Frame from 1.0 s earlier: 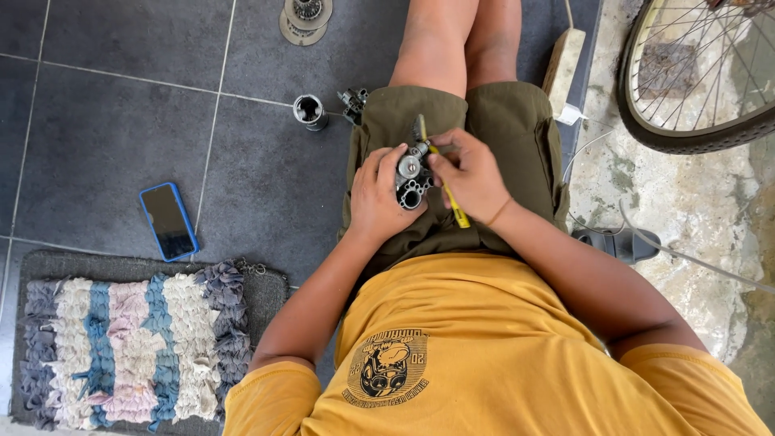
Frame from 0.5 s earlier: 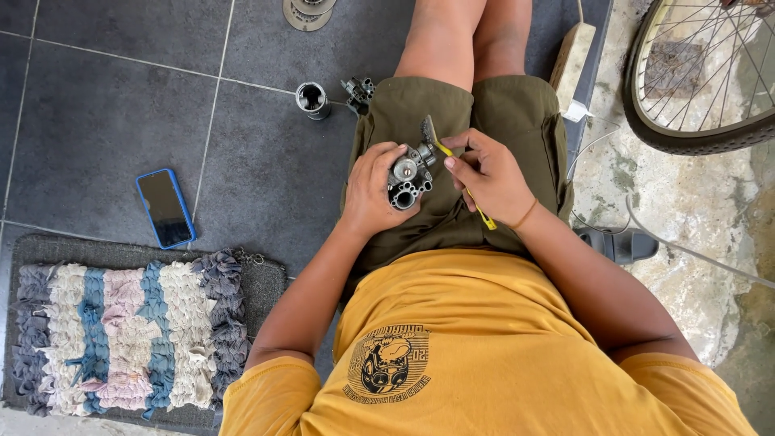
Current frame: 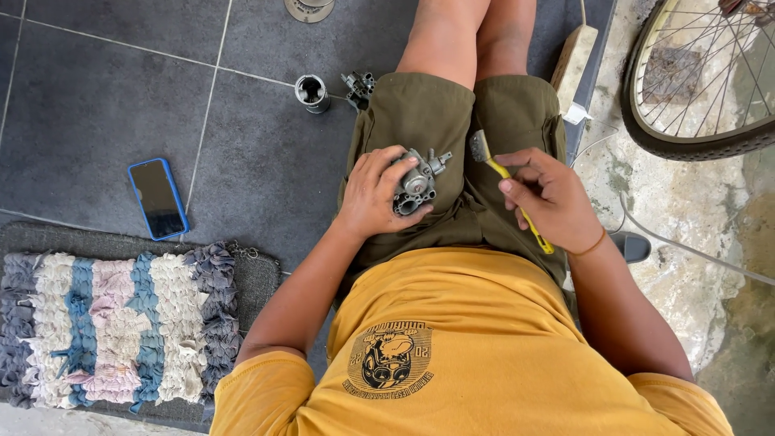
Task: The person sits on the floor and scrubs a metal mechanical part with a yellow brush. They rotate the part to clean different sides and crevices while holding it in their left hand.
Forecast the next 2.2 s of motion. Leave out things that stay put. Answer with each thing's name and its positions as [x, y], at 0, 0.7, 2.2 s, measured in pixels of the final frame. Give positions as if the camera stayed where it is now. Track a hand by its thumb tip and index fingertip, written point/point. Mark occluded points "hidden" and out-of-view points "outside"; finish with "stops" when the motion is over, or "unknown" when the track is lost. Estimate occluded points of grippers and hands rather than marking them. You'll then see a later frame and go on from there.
metal carburetor body: [417, 182] [408, 172] [452, 234]
yellow-handled wire brush: [511, 190] [506, 135] [537, 183]
left hand: [428, 205]/[419, 157] [416, 193]/[407, 141] [449, 282]/[454, 193]
right hand: [506, 184]/[493, 162] [501, 153]/[503, 135] [514, 198]/[512, 188]

